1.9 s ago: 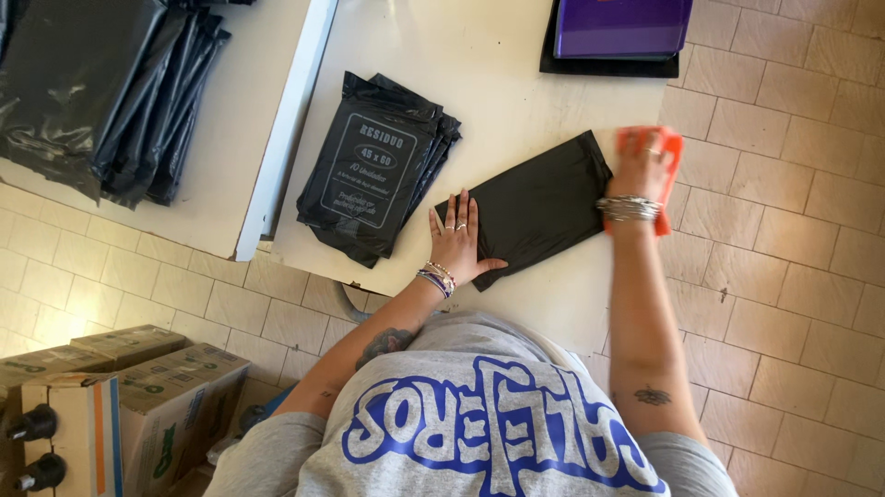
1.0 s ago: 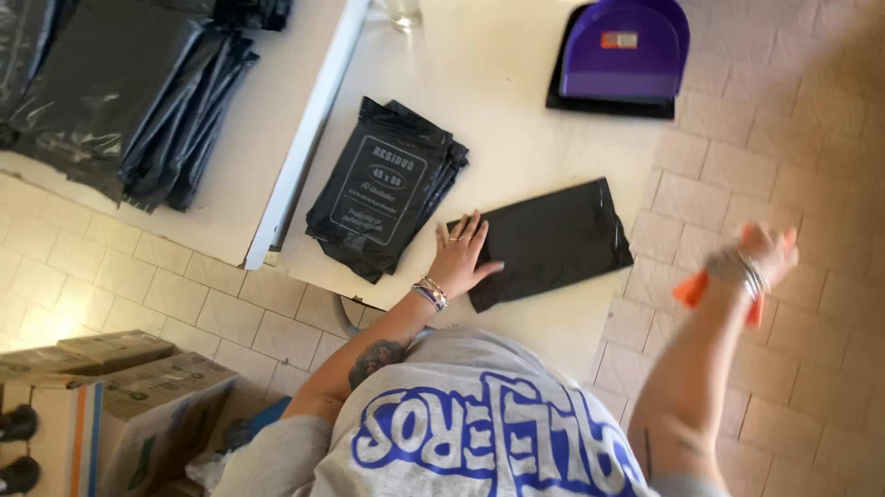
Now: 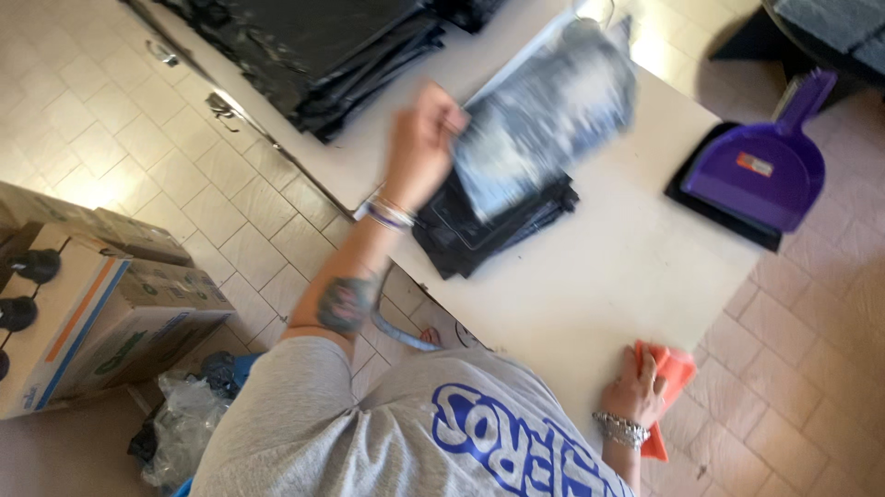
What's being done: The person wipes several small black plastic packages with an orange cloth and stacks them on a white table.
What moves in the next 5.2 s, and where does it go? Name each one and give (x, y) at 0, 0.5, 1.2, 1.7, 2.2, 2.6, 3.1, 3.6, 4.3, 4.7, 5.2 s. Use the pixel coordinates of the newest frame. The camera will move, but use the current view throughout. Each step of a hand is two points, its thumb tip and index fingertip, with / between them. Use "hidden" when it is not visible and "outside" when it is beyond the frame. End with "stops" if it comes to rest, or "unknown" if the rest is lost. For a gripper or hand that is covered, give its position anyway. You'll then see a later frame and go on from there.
orange cloth: (658, 392) (654, 388) (573, 320) (629, 343) (629, 343) (626, 349) (541, 336) (733, 328) (697, 334) (619, 284) (599, 321)
black plastic package: (542, 117) outside (316, 37) stops
black plastic package: (477, 225) (477, 225) (477, 225) (486, 206) (486, 201) (489, 210) (486, 228) (614, 276) (631, 305) stops
left hand: (439, 126)/(457, 121) (288, 9)/outside (444, 217)/(431, 191) (440, 221)/(421, 196) (435, 214)/(421, 207) (440, 220)/(427, 214) (445, 227)/(433, 228) (593, 256)/(577, 245) (558, 258)/(586, 239) (557, 254)/(581, 230) (568, 259)/(581, 238)
right hand: (628, 382)/(629, 348) (626, 373)/(630, 343) (536, 317)/(534, 293) (606, 315)/(636, 303) (621, 321)/(649, 303) (612, 322)/(637, 301) (522, 334)/(504, 312) (731, 310)/(753, 289) (679, 313)/(683, 286) (590, 268)/(585, 243) (572, 317)/(553, 296)

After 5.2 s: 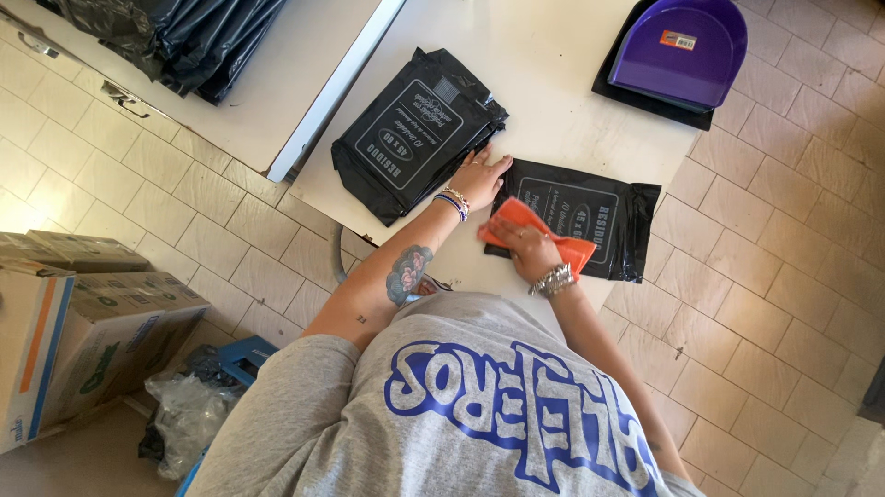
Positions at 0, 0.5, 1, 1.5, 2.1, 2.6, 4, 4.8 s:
orange cloth: (536, 239) (547, 256) (549, 209) (548, 204) (550, 201) (545, 219) (542, 234) (551, 220)
left hand: (502, 183)/(511, 159) (497, 182)/(507, 157) (489, 192)/(503, 164) (497, 205)/(506, 164) (493, 206)/(494, 168) (490, 236)/(498, 164) (489, 246)/(506, 174) (507, 254)/(522, 182)
right hand: (511, 241)/(488, 224) (525, 248)/(507, 233) (522, 189)/(515, 158) (521, 185)/(510, 161) (523, 190)/(510, 166) (516, 221)/(500, 199) (513, 240)/(492, 219) (527, 220)/(509, 184)

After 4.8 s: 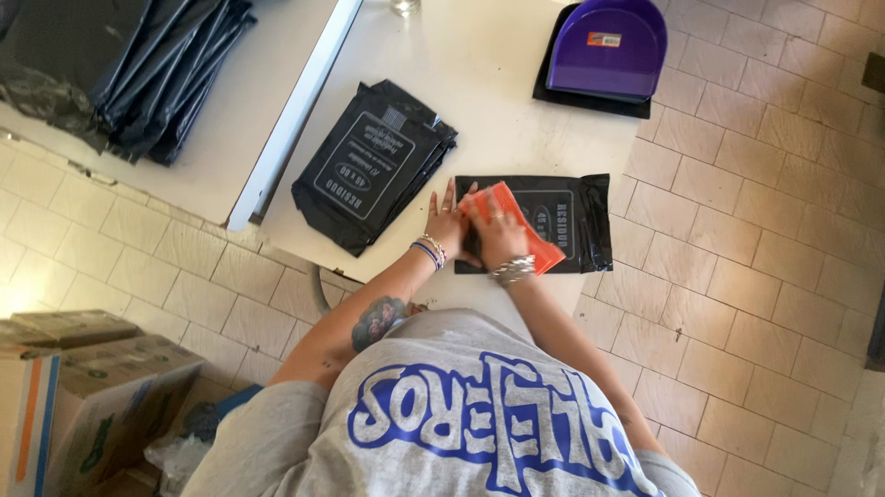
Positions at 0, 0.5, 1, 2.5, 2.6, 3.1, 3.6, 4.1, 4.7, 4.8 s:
orange cloth: (513, 228) (545, 223) (594, 230) (637, 306) (636, 316) (492, 264) (653, 241) (568, 212) (531, 281) (540, 287)
black plastic package: (532, 224) (532, 224) (532, 224) (534, 227) (533, 224) (559, 193) (565, 186) (544, 210) stops
left hand: (477, 267)/(480, 196) (476, 271)/(476, 195) (476, 270)/(475, 193) (498, 209)/(488, 183) (494, 197)/(483, 176) (561, 152)/(552, 144) (542, 217)/(543, 212) (461, 198)/(474, 173) (469, 207)/(471, 175) (476, 214)/(476, 176)
right hand: (491, 231)/(467, 199) (524, 222)/(514, 176) (582, 216)/(581, 172) (645, 294)/(655, 279) (639, 301)/(655, 284) (463, 273)/(451, 252) (657, 216)/(667, 212) (548, 206)/(538, 185) (500, 280)/(485, 273) (509, 282)/(496, 277)

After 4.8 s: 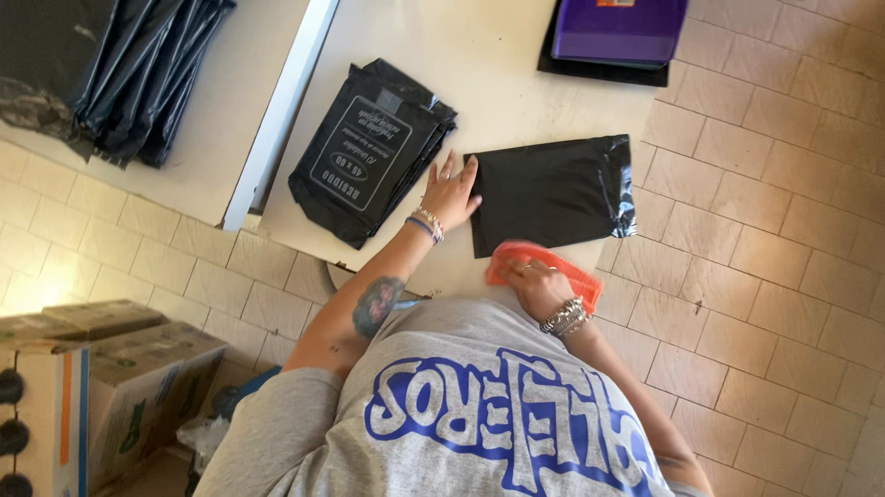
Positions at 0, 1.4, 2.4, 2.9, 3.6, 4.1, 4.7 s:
orange cloth: (545, 276) (624, 176) (573, 277) (571, 275) (574, 271) (576, 277) (580, 251)
black plastic package: (549, 195) (549, 195) (543, 194) (395, 156) outside outside outside
left hand: (478, 201)/(476, 160) (509, 253)/(495, 175) (510, 236)/(518, 229) (333, 122)/(346, 118) (54, 111)/(39, 62) (190, 128)/(174, 110) (324, 178)/(300, 164)
right hand: (513, 273)/(499, 267) (602, 156)/(616, 128) (557, 286)/(563, 265) (551, 287)/(565, 260) (556, 281)/(569, 257) (549, 272)/(563, 246) (548, 250)/(560, 221)

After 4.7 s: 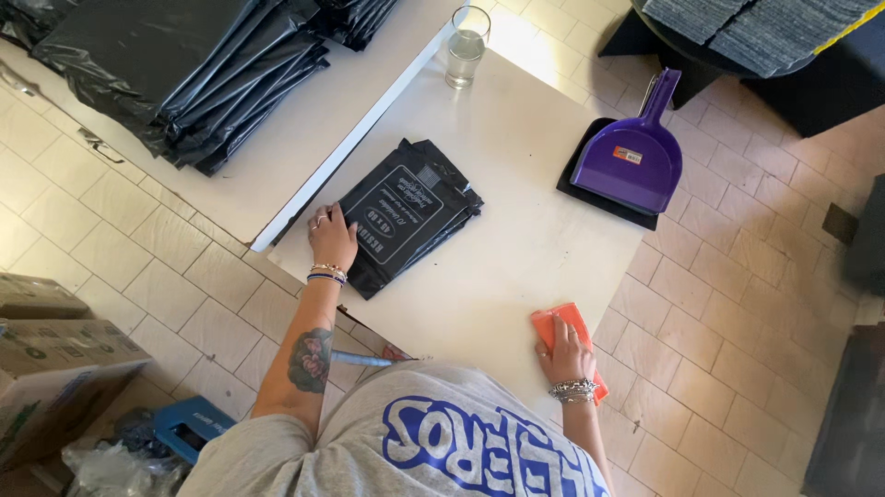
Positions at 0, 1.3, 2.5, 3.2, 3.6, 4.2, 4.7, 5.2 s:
orange cloth: (568, 351) (636, 361) (521, 284) (511, 285) (502, 320) (567, 374) (522, 330) (553, 301)
black plastic package: (401, 217) (526, 300) stops
left hand: (354, 223)/(336, 204) (497, 250)/(500, 239) (460, 259)/(459, 249) (458, 245)/(457, 244) (460, 245)/(461, 243) (484, 269)/(478, 254) (487, 325)/(500, 265) (500, 332)/(503, 261)
right hand: (540, 342)/(555, 319) (646, 353)/(670, 332) (483, 272)/(489, 262) (470, 282)/(471, 260) (463, 335)/(457, 304) (546, 363)/(551, 350) (492, 306)/(499, 291) (539, 273)/(551, 258)

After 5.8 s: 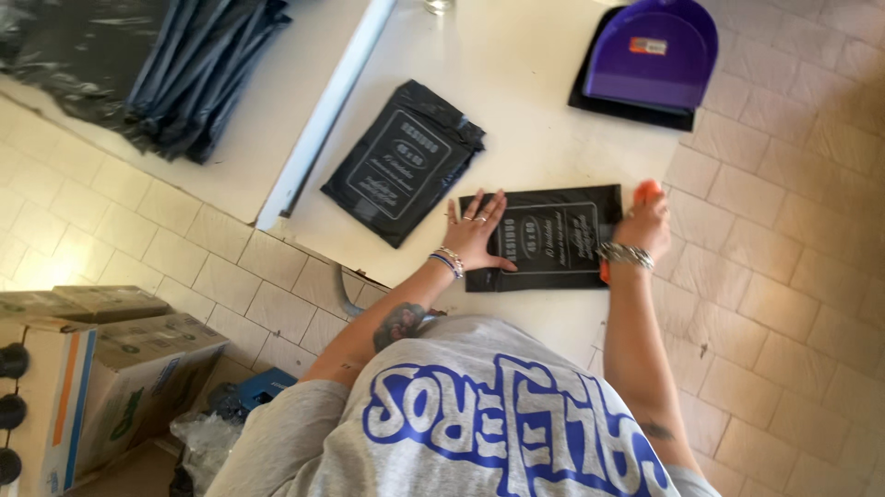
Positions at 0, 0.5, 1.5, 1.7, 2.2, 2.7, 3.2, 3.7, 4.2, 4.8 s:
orange cloth: (633, 228) (637, 342) (550, 264) (558, 285) (573, 293) (646, 308) (566, 273) (631, 236) (649, 225) (641, 353)
left hand: (514, 272)/(505, 198) (518, 263)/(506, 199) (496, 286)/(502, 201) (494, 280)/(504, 205) (507, 283)/(506, 207) (507, 285)/(506, 208) (503, 285)/(507, 210) (508, 287)/(508, 208) (506, 286)/(507, 211) (510, 272)/(524, 266)
right hand: (633, 217)/(657, 200) (651, 313)/(655, 313) (516, 270)/(499, 260) (523, 291)/(504, 281) (542, 287)/(529, 272) (630, 285)/(632, 260) (541, 276)/(526, 253) (612, 228)/(613, 198) (625, 202)/(637, 181) (652, 343)/(664, 317)

